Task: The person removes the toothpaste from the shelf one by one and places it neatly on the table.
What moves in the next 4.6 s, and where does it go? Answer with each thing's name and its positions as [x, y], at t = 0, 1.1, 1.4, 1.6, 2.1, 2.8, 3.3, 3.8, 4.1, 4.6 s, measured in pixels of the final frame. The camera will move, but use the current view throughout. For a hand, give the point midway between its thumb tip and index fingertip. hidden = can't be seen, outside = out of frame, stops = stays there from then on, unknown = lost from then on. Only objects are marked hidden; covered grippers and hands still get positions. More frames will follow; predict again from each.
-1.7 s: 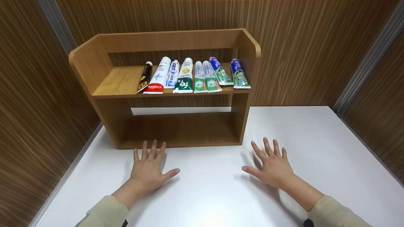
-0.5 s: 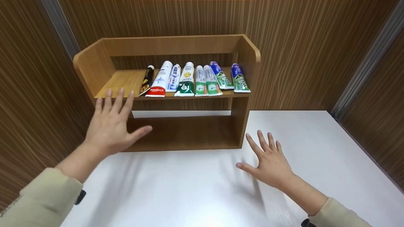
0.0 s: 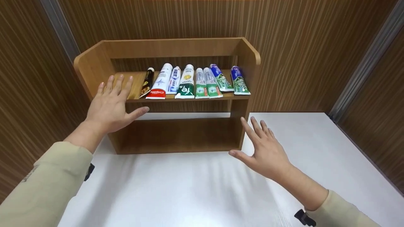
right hand: [240, 133] [243, 90] [243, 86] [241, 86] [238, 87] [241, 89] [243, 91] [245, 89] stops

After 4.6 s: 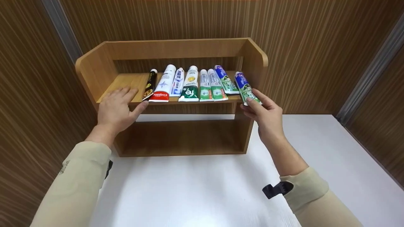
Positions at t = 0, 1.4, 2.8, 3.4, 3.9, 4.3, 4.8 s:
blue and green Crest toothpaste tube: [246, 89] [288, 67] [278, 120] [268, 133] [265, 140] [265, 143] [265, 145]
right hand: [253, 93] [297, 84] [286, 129] [275, 139] [272, 145] [272, 147] [273, 151]

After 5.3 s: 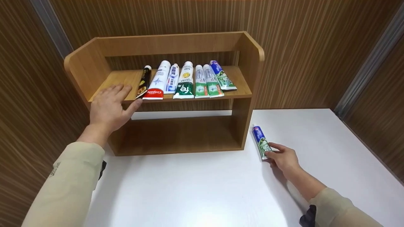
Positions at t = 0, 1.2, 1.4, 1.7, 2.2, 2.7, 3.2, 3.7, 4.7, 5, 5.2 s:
right hand: [270, 148] [273, 143] [272, 136] [269, 124] [248, 101] [231, 82] [230, 79] [229, 80] [229, 81] [231, 83] [232, 85]

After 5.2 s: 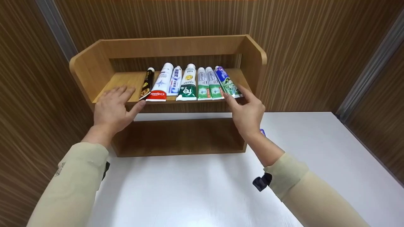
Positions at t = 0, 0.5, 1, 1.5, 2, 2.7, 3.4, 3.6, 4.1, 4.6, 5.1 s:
blue and green Crest toothpaste tube: [227, 82] [230, 87] [230, 89] [229, 89] [230, 89] [236, 89] [247, 82] [253, 78] [274, 69] [292, 71] [304, 80]
right hand: [234, 88] [238, 93] [238, 95] [239, 93] [239, 96] [247, 99] [259, 94] [265, 92] [286, 87] [303, 89] [313, 97]

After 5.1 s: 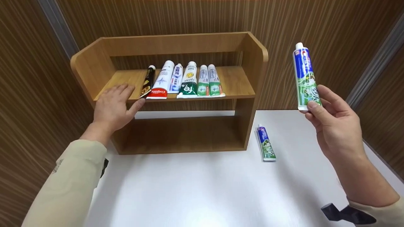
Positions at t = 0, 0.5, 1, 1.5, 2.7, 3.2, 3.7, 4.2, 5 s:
blue and green Crest toothpaste tube: [306, 78] [305, 90] [302, 100] [296, 114] [281, 136] [276, 140] stops
left hand: [143, 92] [135, 94] stops
right hand: [315, 94] [316, 104] [318, 113] [312, 124] [294, 142] [289, 148] [289, 150] stops

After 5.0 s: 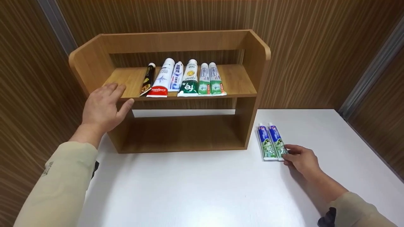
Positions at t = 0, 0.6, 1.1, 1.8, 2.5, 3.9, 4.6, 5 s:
small white and green toothpaste tube: [216, 79] [216, 79] [216, 79] [216, 79] [215, 78] [219, 84] [224, 88] [228, 89]
right hand: [287, 150] [283, 129] [259, 115] [227, 78] [217, 77] [221, 87] [230, 91] [236, 94]

